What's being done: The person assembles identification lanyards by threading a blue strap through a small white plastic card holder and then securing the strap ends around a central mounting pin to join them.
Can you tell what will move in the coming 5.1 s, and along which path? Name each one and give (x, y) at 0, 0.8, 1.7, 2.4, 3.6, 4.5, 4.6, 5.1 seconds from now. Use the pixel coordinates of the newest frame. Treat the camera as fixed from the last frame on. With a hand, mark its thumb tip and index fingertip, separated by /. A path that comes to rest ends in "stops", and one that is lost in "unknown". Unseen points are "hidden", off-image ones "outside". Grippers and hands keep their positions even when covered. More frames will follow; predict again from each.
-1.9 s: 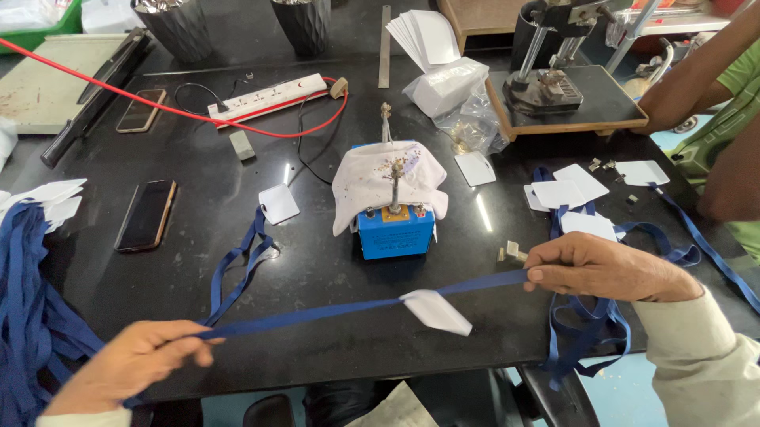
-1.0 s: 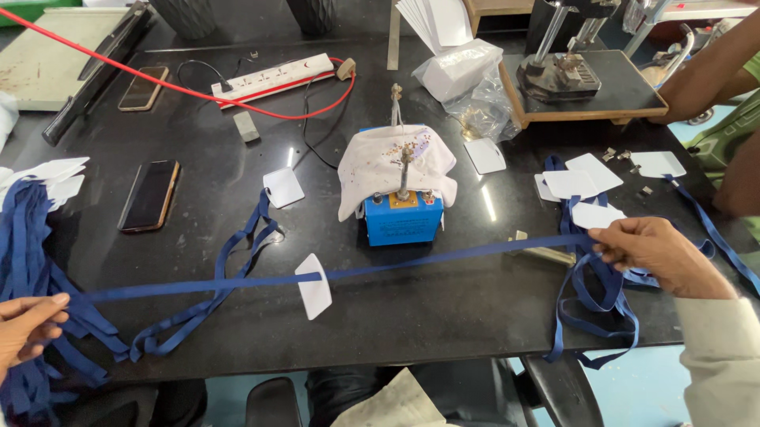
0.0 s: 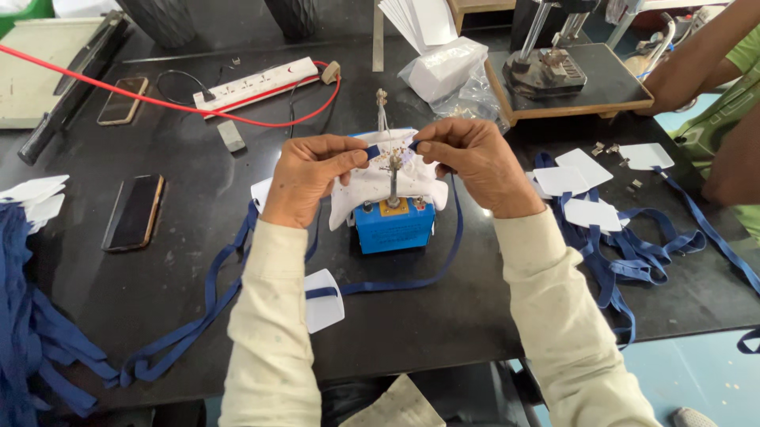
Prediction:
blue lanyard with white card holder: (323, 298) (333, 287) (335, 284) (334, 286) (333, 281) (330, 280) (330, 280) (325, 288)
left hand: (362, 156)/(365, 145) (364, 139)/(365, 134) (371, 136)/(373, 131) (373, 137)/(376, 131) (371, 136)/(374, 129) (369, 134)/(371, 126) (369, 133)/(371, 126) (377, 219)/(380, 208)
right hand: (421, 145)/(415, 141) (414, 131)/(410, 132) (411, 129)/(405, 133) (409, 131)/(403, 134) (414, 123)/(412, 111) (402, 136)/(399, 130) (402, 137)/(400, 132) (421, 200)/(416, 196)

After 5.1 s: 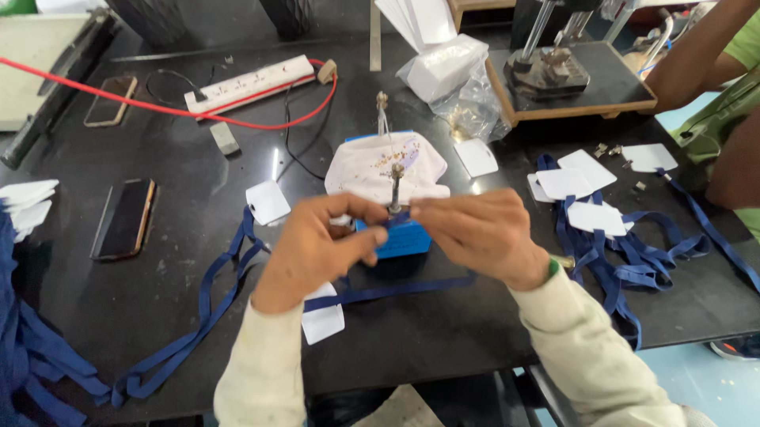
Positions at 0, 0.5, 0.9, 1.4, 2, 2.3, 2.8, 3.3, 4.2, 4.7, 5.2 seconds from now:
blue lanyard with white card holder: (322, 311) (319, 305) (320, 304) (320, 304) (321, 306) (327, 288) (380, 323) (602, 160) (594, 174) stops
blue lanyard with white card holder: (267, 202) (267, 202) (267, 202) (267, 202) (267, 202) (267, 202) (267, 202) (267, 202) (394, 306) (419, 344) (428, 328)
large steel hex bolt: hidden (533, 254) (530, 250) (427, 314) (425, 317) (482, 258) (492, 259) stops
left hand: (378, 236)/(381, 224) (390, 325)/(390, 318) (391, 323)/(394, 317) (390, 324)/(393, 315) (391, 327)/(394, 319) (379, 320)/(373, 292) (376, 325)/(370, 289) (320, 280)/(310, 262) (312, 242)/(299, 209) (396, 352)/(394, 318) (392, 361)/(406, 320)
right hand: (424, 218)/(420, 215) (421, 329)/(418, 316) (512, 256)/(517, 227) (422, 330)/(413, 297) (423, 333)/(409, 300) (472, 265)/(468, 236) (420, 331)/(420, 272) (606, 194)/(609, 168) (401, 295)/(401, 261) (418, 311)/(413, 279) (437, 358)/(419, 323)

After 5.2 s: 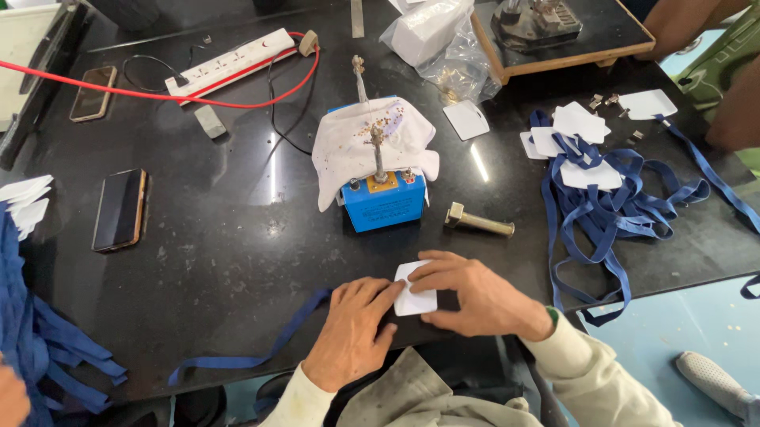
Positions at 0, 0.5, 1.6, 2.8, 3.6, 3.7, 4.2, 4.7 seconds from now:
blue lanyard with white card holder: (414, 288) (388, 279) (410, 275) (351, 286) (353, 256) (376, 252) (325, 285) (363, 299)
left hand: (387, 327)/(398, 287) (395, 279)/(395, 269) (339, 322)/(359, 310) (33, 283)/(87, 272) (151, 207)/(175, 188) (103, 202)/(119, 186) (12, 310)/outside (184, 197)/(195, 188)
right hand: (432, 320)/(412, 288) (394, 297)/(394, 263) (472, 242)/(450, 245) (573, 197)/(577, 207) (599, 186)/(598, 193) (615, 183)/(621, 189) (591, 197)/(584, 188) (534, 168)/(516, 169)

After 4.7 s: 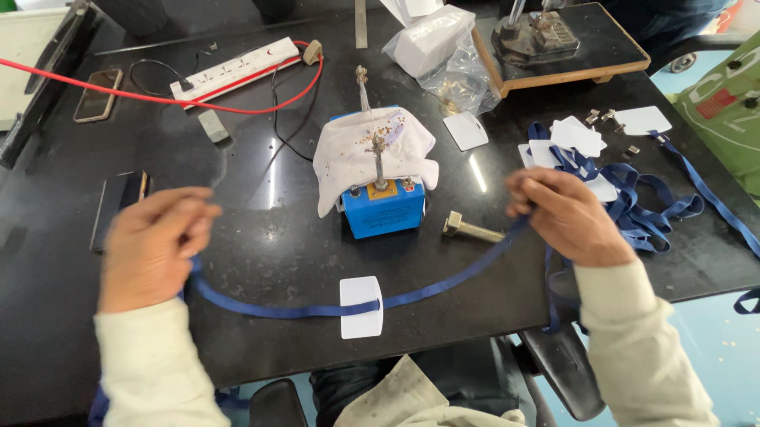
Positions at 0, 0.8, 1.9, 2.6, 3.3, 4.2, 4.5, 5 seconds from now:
blue lanyard with white card holder: (361, 307) (356, 292) (360, 287) stops
left hand: (189, 203)/(200, 194) (349, 118)/(350, 108) (354, 118)/(357, 105) stops
right hand: (532, 182)/(515, 183) (391, 108)/(385, 104) (396, 112)/(389, 104) (393, 109)/(389, 100) (394, 108)/(390, 100) (389, 115)/(382, 110) stops

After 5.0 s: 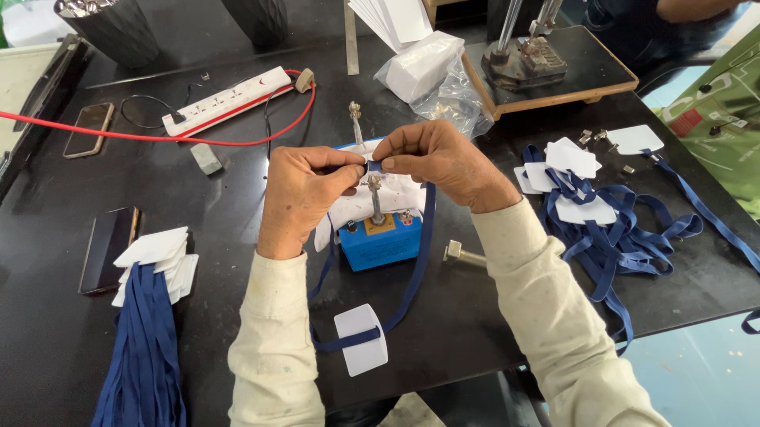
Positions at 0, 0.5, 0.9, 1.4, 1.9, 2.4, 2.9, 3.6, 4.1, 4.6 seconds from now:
blue lanyard with white card holder: (361, 339) (368, 312) (366, 315) (366, 318) (366, 321) (372, 330) (377, 316) (377, 316) (375, 316) (371, 325)
large steel hex bolt: (469, 256) (469, 256) (469, 256) (469, 256) (469, 256) (469, 256) (469, 256) (453, 346) (446, 334) (481, 253)
left hand: (357, 169)/(361, 157) (350, 162)/(357, 149) (353, 162)/(357, 151) (349, 164)/(356, 150) (346, 164)/(353, 153) (375, 260)/(382, 237) (418, 341)/(421, 332) (417, 342)/(419, 331) (415, 347)/(418, 335) (389, 337)/(374, 320)
right hand: (386, 166)/(376, 160) (386, 149)/(384, 139) (386, 157)/(381, 154) (381, 161)/(381, 161) (382, 165)/(380, 165) (428, 239)/(423, 239) (458, 325)/(446, 315) (445, 350)/(433, 324) (442, 343)/(431, 316) (469, 259)/(470, 235)

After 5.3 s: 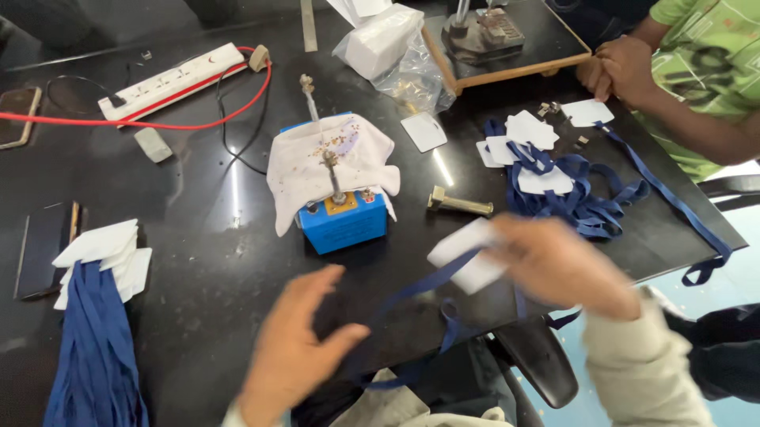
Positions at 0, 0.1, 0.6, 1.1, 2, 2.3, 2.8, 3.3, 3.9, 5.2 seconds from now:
blue lanyard with white card holder: (470, 255) (556, 169) (509, 175) (513, 179) stops
blue lanyard with white card holder: (97, 243) (97, 243) (97, 243) (118, 228) (216, 300) (280, 290) (345, 329) (345, 297) (255, 330) (259, 313)
left hand: (359, 329)/(335, 269) (291, 308)/(262, 266) (121, 234)/(61, 245) (148, 234)/(85, 243) (215, 302)/(244, 256) (283, 305)/(309, 279) (323, 347)/(338, 346) (224, 368)/(229, 366) (44, 413)/(52, 406) (233, 181)/(231, 161)
right hand: (487, 256)/(488, 244) (569, 172)/(571, 161) (519, 184)/(534, 164) (562, 120)/(539, 107) (298, 379)/(294, 340) (322, 329)/(315, 317) (415, 308)/(407, 294) (506, 229)/(506, 228) (551, 185)/(544, 198) (437, 148)/(430, 136)

